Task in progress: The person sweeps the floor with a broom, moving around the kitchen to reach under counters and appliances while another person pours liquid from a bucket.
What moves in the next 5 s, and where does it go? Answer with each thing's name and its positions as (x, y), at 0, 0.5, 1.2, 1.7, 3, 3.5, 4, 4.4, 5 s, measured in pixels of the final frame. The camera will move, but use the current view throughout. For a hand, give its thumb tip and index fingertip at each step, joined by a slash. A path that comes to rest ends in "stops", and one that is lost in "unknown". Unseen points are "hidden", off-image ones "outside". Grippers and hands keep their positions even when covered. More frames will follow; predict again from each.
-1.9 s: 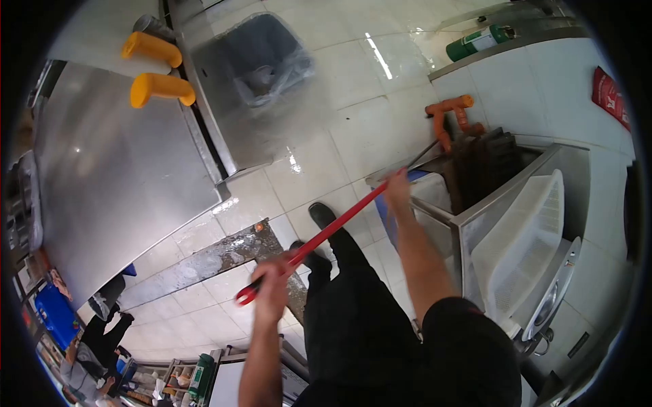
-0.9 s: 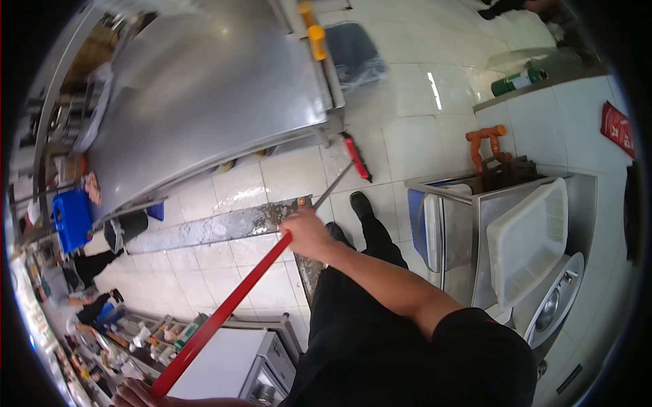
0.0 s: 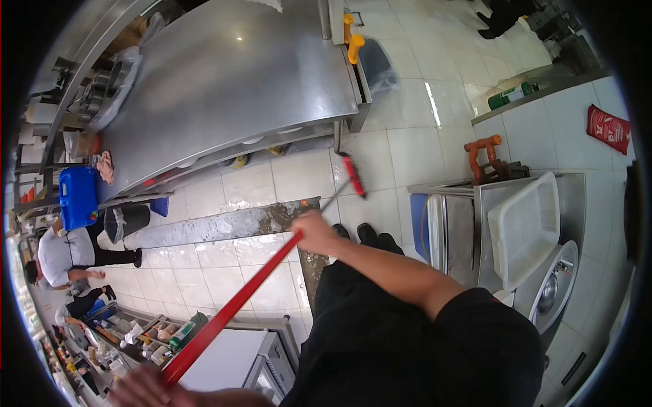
red-handled broom with black bristles: (290, 244) (367, 155) (495, 80) (506, 59) (508, 65) (510, 78) (508, 82) (514, 80) (506, 58)
left hand: (116, 406)/outside (137, 290)/(209, 316) (482, 14)/(484, 35) outside outside/(525, 6) (539, 32)/(531, 41) (535, 41)/(528, 50) (547, 36)/(538, 41) outside/(515, 1)
right hand: (297, 238)/(297, 236) (347, 168)/(350, 170) (476, 101)/(475, 101) (489, 91)/(488, 91) (474, 78)/(472, 83) (477, 88)/(478, 92) (476, 90)/(477, 94) (480, 92)/(481, 94) (475, 77)/(475, 80)

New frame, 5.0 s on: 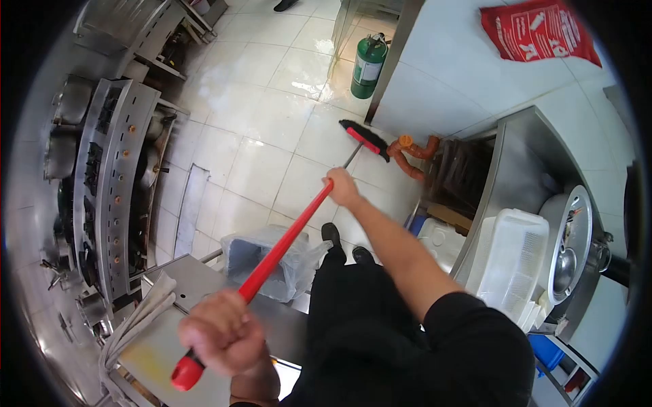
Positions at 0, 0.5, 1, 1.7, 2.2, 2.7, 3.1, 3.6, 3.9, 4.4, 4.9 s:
red-handled broom with black bristles: (322, 195) (280, 173) (355, 103) (357, 107) (364, 104) (324, 99) (336, 130) (348, 166) (349, 138) (317, 196) (325, 175)
left hand: (185, 329)/(218, 342) (70, 353)/(77, 327) unknown
right hand: (324, 181)/(330, 183) (287, 178)/(297, 182) (342, 116)/(346, 127) (354, 123)/(355, 132) (351, 121)/(356, 129) (317, 118)/(322, 126) unknown

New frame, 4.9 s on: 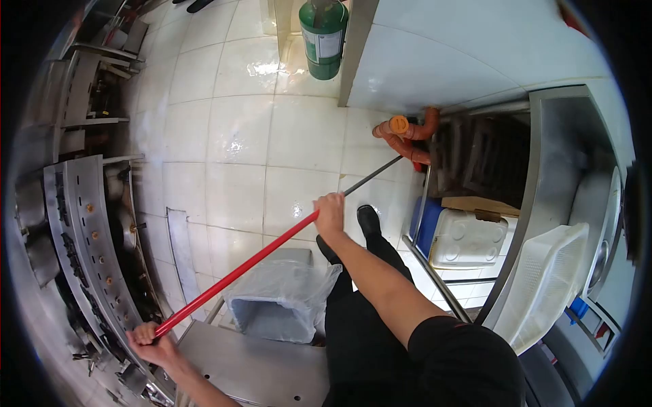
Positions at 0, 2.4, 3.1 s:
red-handled broom with black bristles: (307, 221) (257, 367) outside
right hand: (313, 204)/(317, 205) (281, 303)/(278, 301) (314, 369)/(319, 364)

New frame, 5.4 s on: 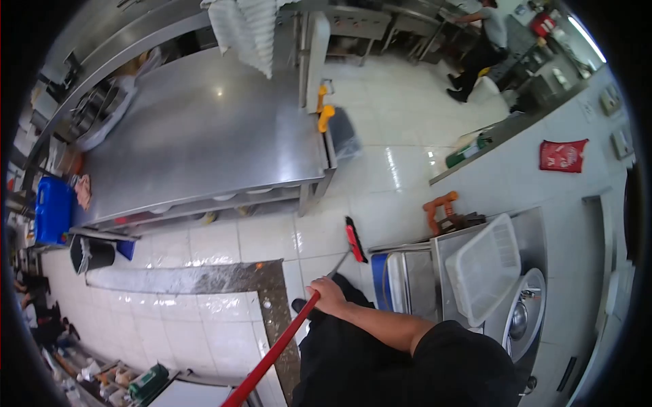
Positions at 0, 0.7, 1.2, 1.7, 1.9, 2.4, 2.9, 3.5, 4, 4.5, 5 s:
red-handled broom with black bristles: (310, 304) (287, 269) (274, 246) (169, 301) (154, 322) (135, 287) (78, 306) (112, 291) (93, 315) (83, 303) (90, 305)

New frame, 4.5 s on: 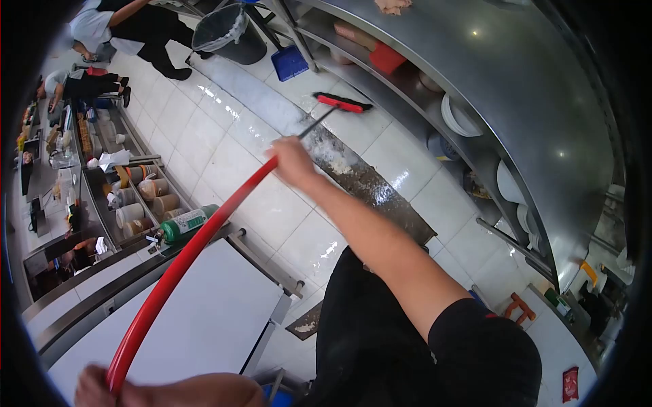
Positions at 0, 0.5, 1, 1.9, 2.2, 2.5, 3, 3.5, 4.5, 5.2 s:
red-handled broom with black bristles: (268, 168) (289, 187) (312, 155) (313, 139) (433, 207) (484, 224) (502, 261) (493, 262) (313, 197) (310, 190)
right hand: (274, 155)/(278, 158) (280, 179)/(287, 183) (295, 149)/(305, 157) (288, 143)/(292, 145) (390, 196)/(395, 205) (423, 198)/(427, 200) (434, 222)/(437, 220) (443, 220)/(443, 228) (315, 181)/(322, 185) (319, 173)/(327, 176)

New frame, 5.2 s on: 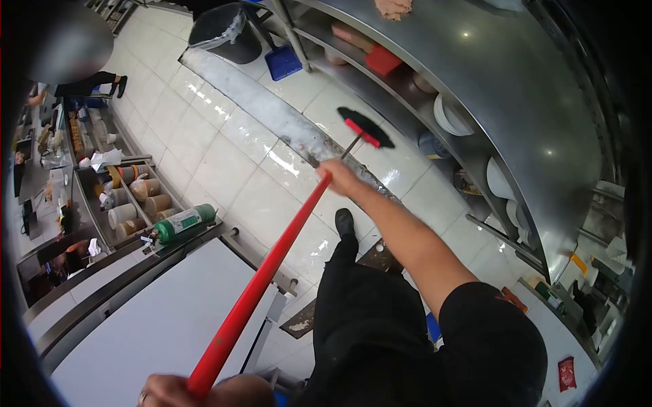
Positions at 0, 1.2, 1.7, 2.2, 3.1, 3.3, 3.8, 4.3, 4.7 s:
red-handled broom with black bristles: (322, 186) hidden (509, 317) (511, 345) outside outside outside outside outside

